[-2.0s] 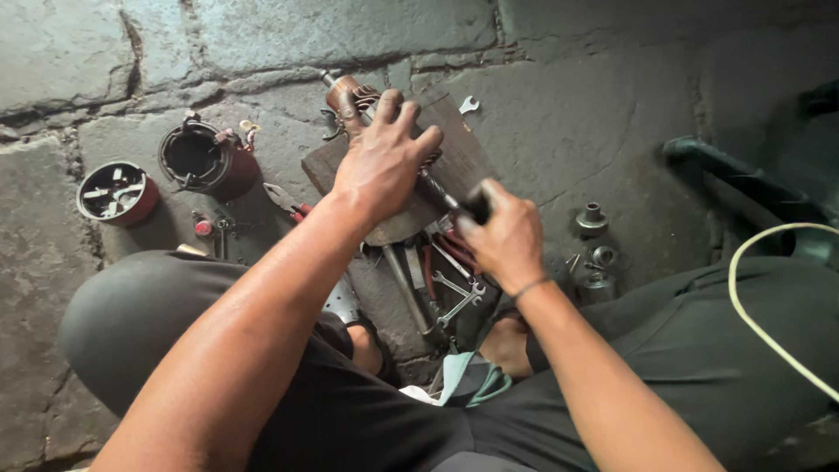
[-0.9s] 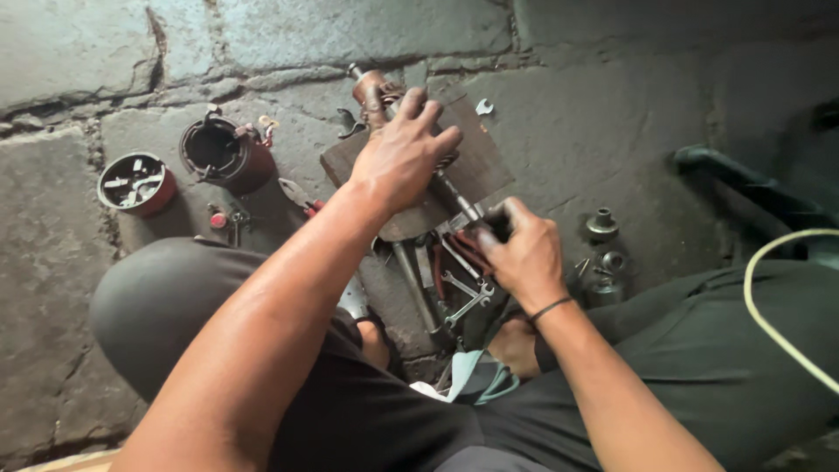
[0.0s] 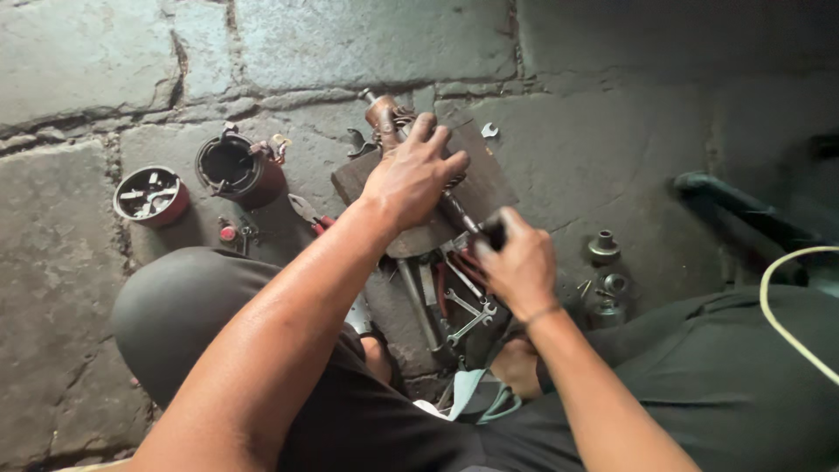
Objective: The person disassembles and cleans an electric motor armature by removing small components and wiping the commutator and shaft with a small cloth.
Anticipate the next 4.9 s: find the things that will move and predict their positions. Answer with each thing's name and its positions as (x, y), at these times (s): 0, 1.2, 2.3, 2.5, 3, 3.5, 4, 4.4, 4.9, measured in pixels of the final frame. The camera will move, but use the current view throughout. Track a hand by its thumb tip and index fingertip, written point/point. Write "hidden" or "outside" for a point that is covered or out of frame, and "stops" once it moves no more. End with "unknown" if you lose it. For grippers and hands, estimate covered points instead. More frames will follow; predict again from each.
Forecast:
metal motor armature with copper commutator: (423, 165) (424, 167) (417, 167) (416, 166) (416, 165) (416, 163) (415, 166) (409, 184) (412, 183)
small dark folded abrasive cloth: (492, 232) (491, 239) (486, 247) (475, 222) (473, 217) (478, 223) (477, 231) (477, 265) (489, 261)
left hand: (437, 178)/(463, 158) (433, 179)/(460, 160) (422, 184)/(457, 157) (426, 186)/(460, 154) (418, 195)/(450, 157) (424, 185)/(452, 155) (449, 219)/(452, 137) (417, 136)/(346, 96) (406, 128)/(351, 101)
right hand: (477, 238)/(492, 227) (477, 244)/(496, 235) (472, 248)/(489, 238) (462, 228)/(477, 217) (459, 219)/(475, 215) (466, 225)/(483, 218) (465, 235)/(479, 223) (462, 270)/(477, 258) (463, 264)/(473, 256)

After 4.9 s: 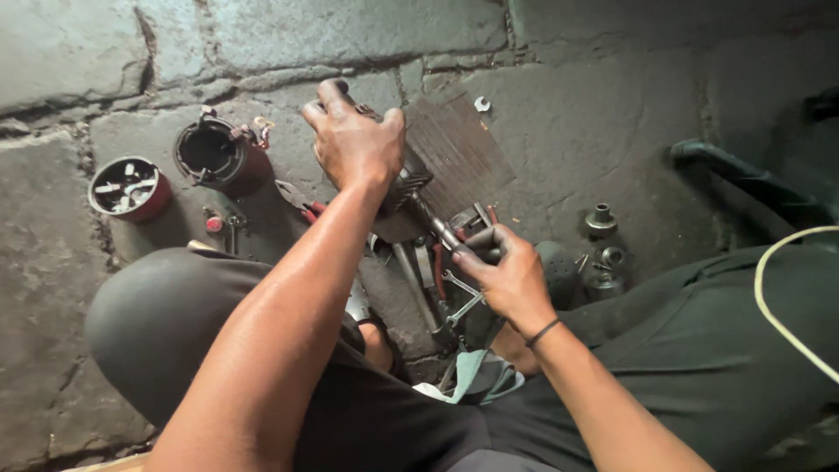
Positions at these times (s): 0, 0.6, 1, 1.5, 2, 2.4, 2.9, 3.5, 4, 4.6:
small dark folded abrasive cloth: (482, 249) (444, 230) (446, 228) (450, 241) (454, 252) (453, 241) (462, 254) (460, 250) (450, 231) (450, 241)
right hand: (456, 253)/(466, 245) (432, 232)/(453, 225) (433, 232)/(449, 219) (445, 223)/(428, 246) (452, 244)/(439, 247) (440, 244)/(446, 240) (448, 258)/(455, 245) (442, 248)/(455, 227) (440, 239)/(454, 225) (436, 246)/(454, 234)

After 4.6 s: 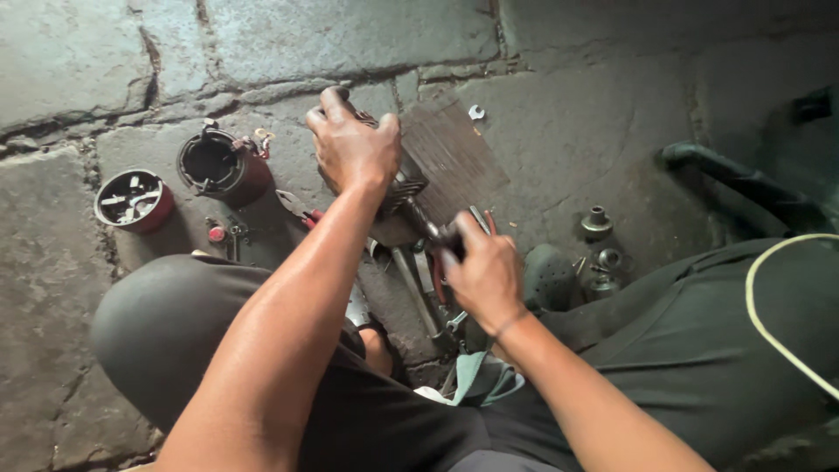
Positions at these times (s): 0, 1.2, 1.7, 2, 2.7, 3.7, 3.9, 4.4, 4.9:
metal motor armature with copper commutator: (399, 173) (373, 171) (373, 179) (375, 176) (372, 159) (371, 156) (369, 155) (369, 158) (378, 176)
small dark folded abrasive cloth: (451, 240) (516, 103) (501, 117) (501, 119) (492, 153) hidden hidden (494, 170) (510, 144)
left hand: (388, 115)/(334, 92) (378, 123)/(295, 96) (409, 183)/(381, 125) (338, 190)/(390, 131) (380, 203)/(357, 135) (377, 201)/(352, 134) (375, 202)/(351, 137) (380, 203)/(346, 137) (382, 224)/(367, 152)
right hand: (437, 246)/(455, 233) (551, 73)/(512, 92) (513, 89)/(484, 92) (510, 93)/(485, 96) (483, 157)/(486, 114) (476, 197)/(487, 127) (456, 210)/(444, 140) (503, 177)/(515, 149) (509, 133)/(501, 136)

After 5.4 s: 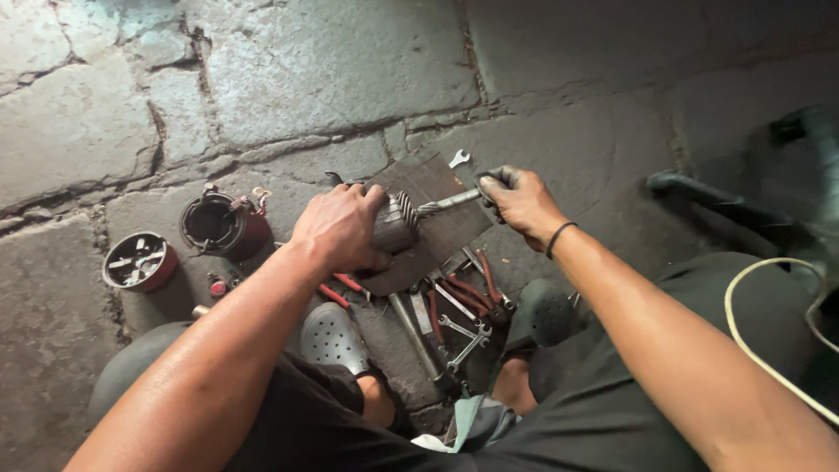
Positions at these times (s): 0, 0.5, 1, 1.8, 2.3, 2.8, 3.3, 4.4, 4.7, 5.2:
small dark folded abrasive cloth: (488, 189) (490, 185) (496, 190) (494, 189) (495, 194) (490, 193) (496, 185) (488, 169) (502, 200) (503, 170)
left hand: (385, 266)/(372, 204) (387, 264)/(374, 201) (394, 259)/(383, 194) (376, 236)/(383, 197) (388, 265)/(390, 196) (388, 263)/(383, 198) (390, 261)/(381, 196) (396, 262)/(377, 204) stops
right hand: (481, 180)/(479, 187) (486, 177)/(490, 190) (489, 188)/(492, 195) (486, 195)/(490, 204) (490, 198)/(491, 204) (485, 197)/(483, 201) (493, 183)/(497, 185) (477, 171)/(487, 170) (495, 199)/(506, 193) (488, 174)/(499, 169)

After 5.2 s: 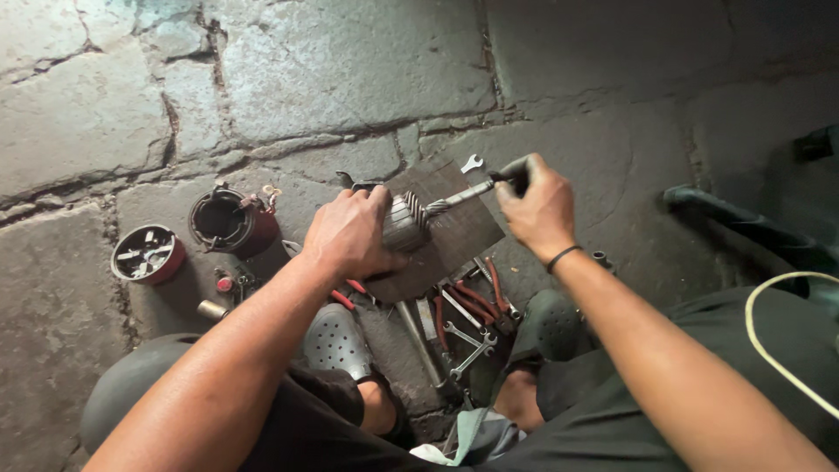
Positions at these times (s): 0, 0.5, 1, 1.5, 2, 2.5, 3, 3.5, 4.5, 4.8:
metal motor armature with copper commutator: (396, 222) (392, 244) (393, 245) (339, 209) (305, 171) (371, 179) (416, 181) (485, 202) (433, 263) (448, 283)
small dark folded abrasive cloth: (513, 178) (502, 175) (584, 178) (551, 168) (497, 171) (538, 194) (541, 253) (597, 263) (543, 271) (541, 252)
left hand: (403, 263)/(379, 208) (398, 283)/(377, 224) (408, 248)/(406, 232) (254, 172)/(369, 149) (203, 150)/(305, 108) (274, 152)/(358, 99) (324, 167)/(404, 89) (432, 189)/(482, 124) (371, 227)/(326, 197) (452, 335)/(443, 223)
right hand: (497, 182)/(508, 177) (491, 180)/(501, 174) (571, 170)/(574, 166) (551, 155)/(545, 141) (498, 146)/(488, 139) (533, 202)/(526, 192) (551, 262)/(545, 230) (581, 259)/(594, 237) (519, 275)/(545, 251) (524, 254)/(543, 226)

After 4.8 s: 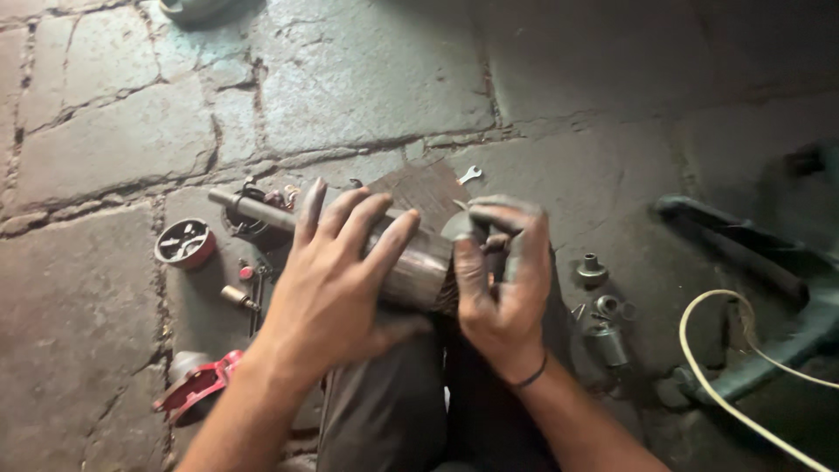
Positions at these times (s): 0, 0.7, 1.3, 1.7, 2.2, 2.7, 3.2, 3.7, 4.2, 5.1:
metal motor armature with copper commutator: (406, 266) (452, 243) (464, 232) (459, 228) (461, 230) (461, 228) (461, 229) (461, 226) (465, 228) (467, 229)
small dark folded abrasive cloth: (480, 233) (586, 189) (544, 200) (519, 200) (537, 215) (540, 212) (546, 203) (544, 204) (553, 199) (542, 201)
left hand: (413, 320)/(398, 208) (478, 287)/(450, 216) (493, 285)/(455, 200) (484, 276)/(451, 199) (489, 277)/(452, 207) (488, 274)/(456, 206) stops
right hand: (465, 235)/(481, 211) (582, 177)/(585, 149) (531, 193)/(537, 178) (511, 212)/(514, 173) (526, 236)/(529, 189) (526, 230)/(531, 184) (528, 220)/(542, 185) (525, 215)/(546, 189) (541, 204)/(543, 177) (545, 204)/(524, 169)

